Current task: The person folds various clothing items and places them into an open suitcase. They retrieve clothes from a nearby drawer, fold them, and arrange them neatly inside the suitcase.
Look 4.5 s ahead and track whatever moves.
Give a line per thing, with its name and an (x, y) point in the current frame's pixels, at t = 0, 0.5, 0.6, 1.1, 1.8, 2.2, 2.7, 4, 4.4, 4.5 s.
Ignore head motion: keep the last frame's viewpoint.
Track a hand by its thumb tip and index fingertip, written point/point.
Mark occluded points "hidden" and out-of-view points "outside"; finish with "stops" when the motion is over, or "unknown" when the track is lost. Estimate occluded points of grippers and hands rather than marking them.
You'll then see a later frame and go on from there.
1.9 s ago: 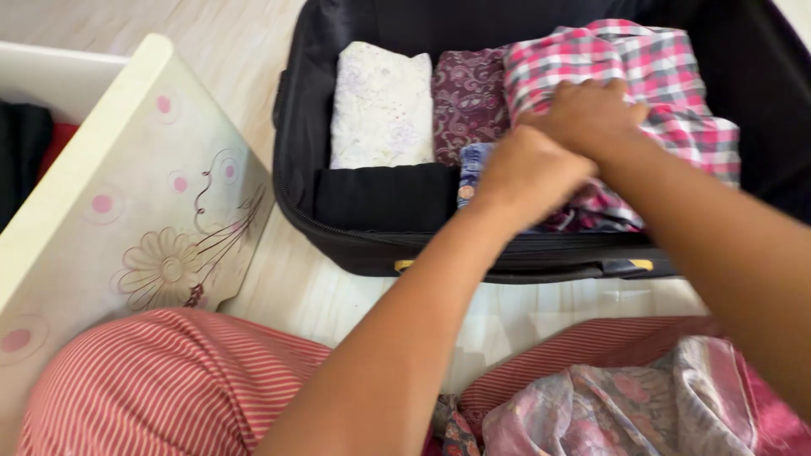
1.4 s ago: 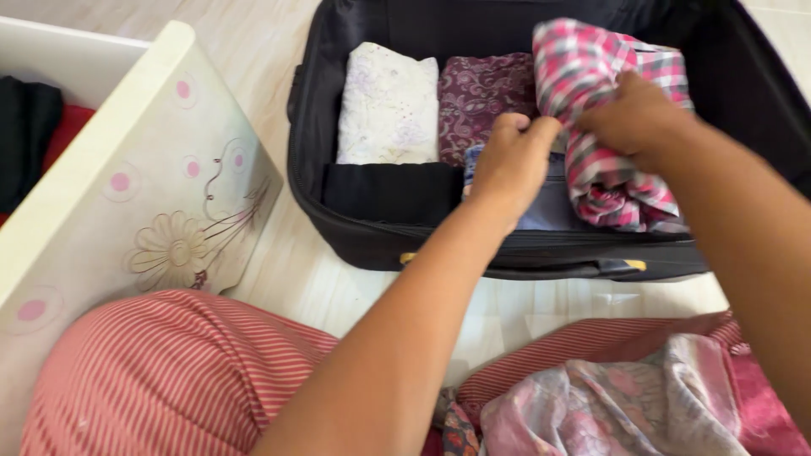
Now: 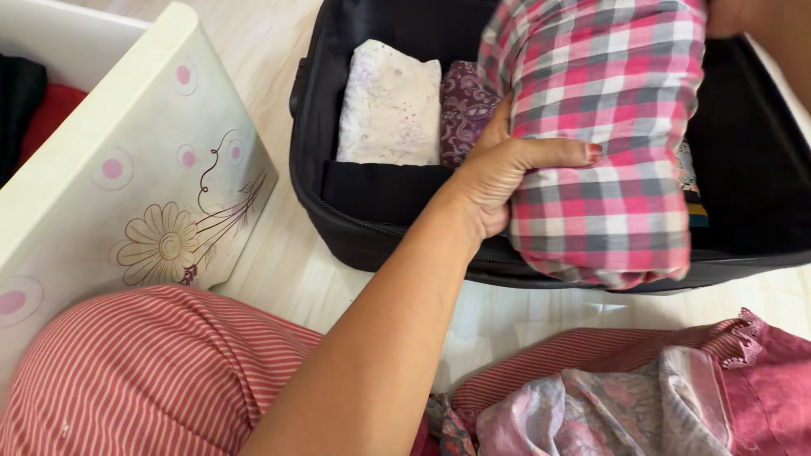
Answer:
pink plaid garment: (598, 133) (576, 128) (565, 129) (390, 104) (370, 107) (363, 104) (355, 108) (351, 130) stops
black suitcase: (558, 139) (558, 139) (558, 139) (558, 139) (558, 139) (558, 139) (558, 139) (558, 148) (528, 149) (526, 153)
left hand: (584, 163)/(543, 89) (562, 161)/(513, 78) (545, 155)/(494, 75) (374, 84)/(355, 41) (411, 182)/(359, 87) (410, 199)/(348, 95) (386, 225)/(342, 119) (460, 216)/(424, 204) (416, 265)/(398, 262) (414, 269)/(395, 260)

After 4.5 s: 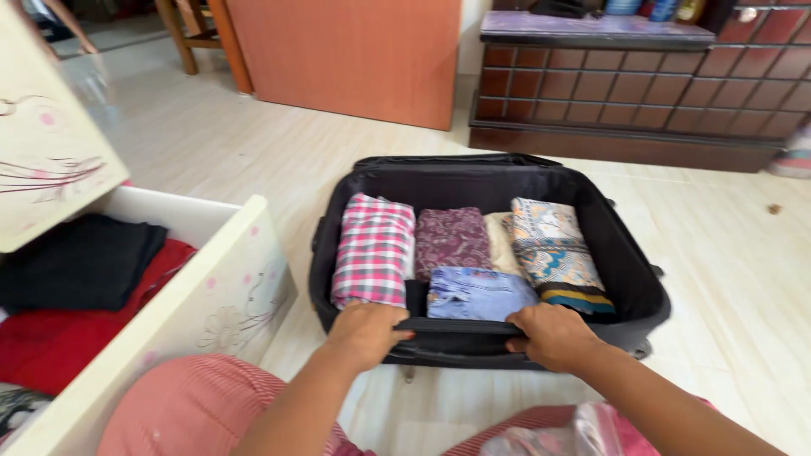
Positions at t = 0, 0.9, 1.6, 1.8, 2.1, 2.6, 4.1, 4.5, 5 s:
black suitcase: (488, 257) (485, 255) (283, 250) stops
beige garment: hidden hidden hidden hidden hidden hidden (161, 372) (188, 364) (185, 368)
left hand: (412, 334)/(399, 331) (385, 312)/(406, 285) (465, 327)/(480, 301) (467, 332)/(479, 312) (466, 330)/(479, 309) (375, 260)/(386, 248) (101, 395)/(100, 368) (156, 386)/(134, 357) (164, 389)/(160, 378)
right hand: (508, 347)/(511, 334) (499, 322)/(515, 333) (556, 321)/(534, 267) (562, 310)/(537, 270) (555, 300)/(529, 264) (386, 265)/(384, 247) (131, 371)/(126, 350) (162, 374)/(149, 351) (163, 379)/(163, 360)

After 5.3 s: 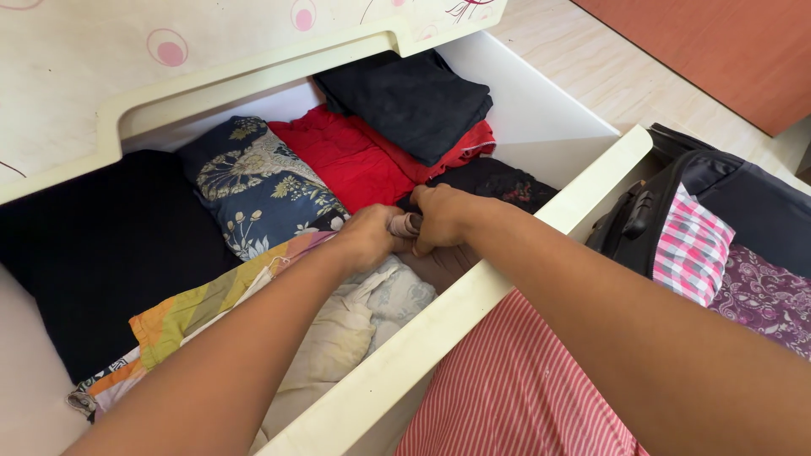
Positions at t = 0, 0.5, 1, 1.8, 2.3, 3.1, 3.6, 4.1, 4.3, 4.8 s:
beige garment: (433, 256) (411, 222) (408, 194) (395, 195) (401, 139) (809, 212) outside (783, 391) (781, 390) (787, 385)
left hand: (412, 251)/(409, 234) (401, 203)/(400, 187) (376, 148)/(350, 149) (366, 149)/(364, 146) (396, 80)/(397, 73) outside outside (742, 356)/(719, 316) (791, 405)/(778, 368) (796, 435)/(806, 381)
right hand: (420, 257)/(419, 199) (412, 253)/(432, 220) (405, 197)/(406, 186) (418, 155)/(423, 157) (449, 89)/(408, 113) outside/(747, 165) outside outside/(806, 420) outside/(808, 412) outside

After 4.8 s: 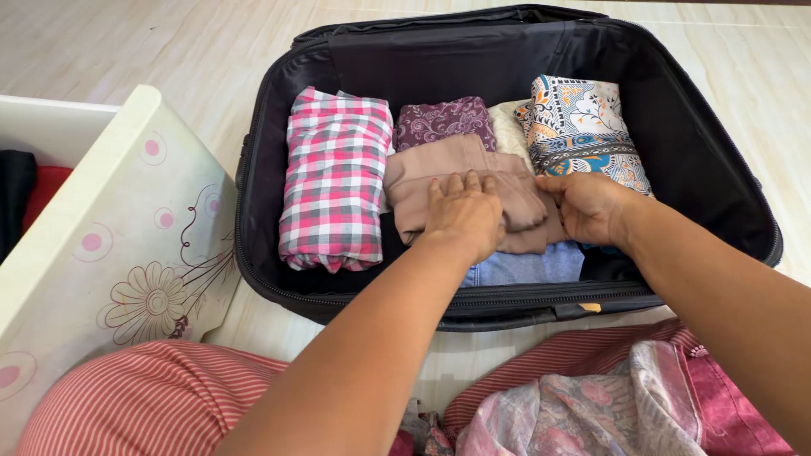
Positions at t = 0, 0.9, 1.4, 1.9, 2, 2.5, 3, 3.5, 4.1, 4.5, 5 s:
beige garment: (475, 193) (406, 176) (482, 206) (475, 211) (464, 213) (432, 220) (465, 214) (462, 211) (437, 215) (422, 214) (444, 187)
left hand: (495, 231)/(483, 179) (300, 140)/(288, 124) (339, 226)/(313, 185) (344, 210)/(324, 185) (346, 213)/(333, 187) (363, 197)/(368, 195) (460, 199)/(441, 195) (432, 215)/(417, 211) (419, 210)/(427, 200) (409, 177)/(421, 181) (413, 161)/(435, 157)
right hand: (538, 176)/(511, 194) (526, 161)/(513, 152) (610, 180)/(593, 167) (557, 194)/(551, 161) (539, 189)/(533, 145) (458, 213)/(467, 193) (488, 204)/(514, 178) (497, 214)/(519, 215) (423, 180)/(441, 177) (439, 174)/(428, 170) (463, 153)/(448, 159)

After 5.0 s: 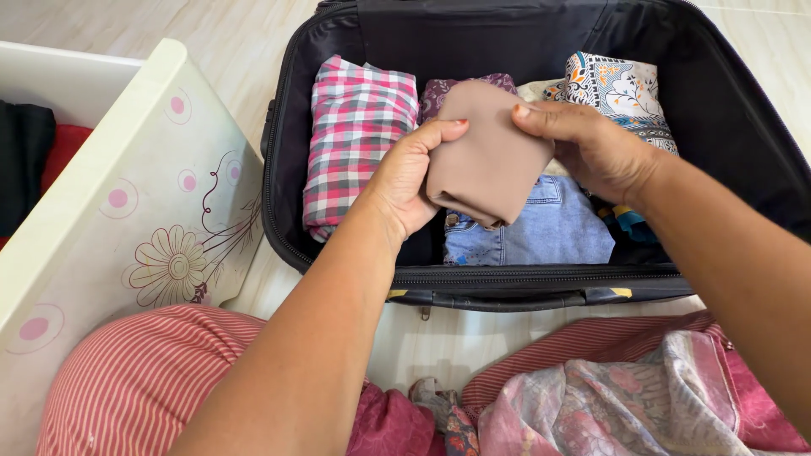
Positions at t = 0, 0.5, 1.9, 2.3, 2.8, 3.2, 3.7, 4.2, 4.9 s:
beige garment: (488, 152) (507, 146) (670, 223) (651, 226) (656, 220) (650, 226) (640, 219) (656, 223) (656, 223)
left hand: (459, 121)/(479, 121) (481, 106)/(492, 115) (695, 225)/(697, 233) (649, 242)/(628, 221) (633, 229)/(620, 172) (607, 250)/(616, 191) (591, 205)/(581, 179) (383, 186)/(330, 135) (361, 209)/(344, 186)
right hand: (516, 113)/(492, 124) (534, 137)/(502, 124) (673, 224)/(675, 215) (653, 234)/(662, 215) (676, 230)/(681, 194) (682, 258)/(689, 222) (684, 228)/(694, 207) (642, 215)/(608, 197) (571, 222)/(586, 193)

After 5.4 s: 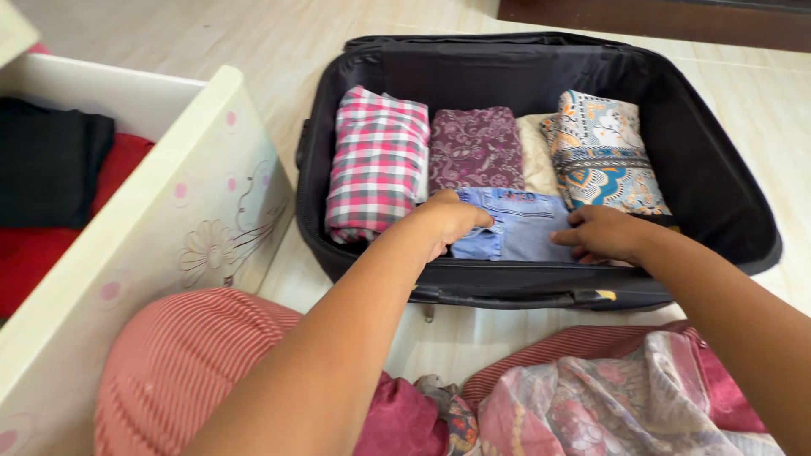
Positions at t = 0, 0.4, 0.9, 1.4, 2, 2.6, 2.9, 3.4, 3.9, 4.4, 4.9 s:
left hand: (493, 224)/(466, 217) (478, 219)/(458, 213) (465, 228)/(453, 224) (421, 252)/(431, 236) (443, 191)/(491, 164) (444, 199)/(499, 176) (457, 175)/(492, 156) (444, 200)/(485, 159) (464, 188)/(473, 163) (476, 249)/(471, 200) (466, 246)/(464, 221)
right hand: (551, 237)/(569, 223) (544, 225)/(552, 187) (471, 239)/(453, 180) (458, 247)/(460, 198) (458, 228)/(473, 177) (459, 185)/(467, 186) (447, 191)/(467, 189) (458, 187)/(470, 193) (474, 204)/(480, 180) (539, 259)/(549, 207) (544, 268)/(545, 219)

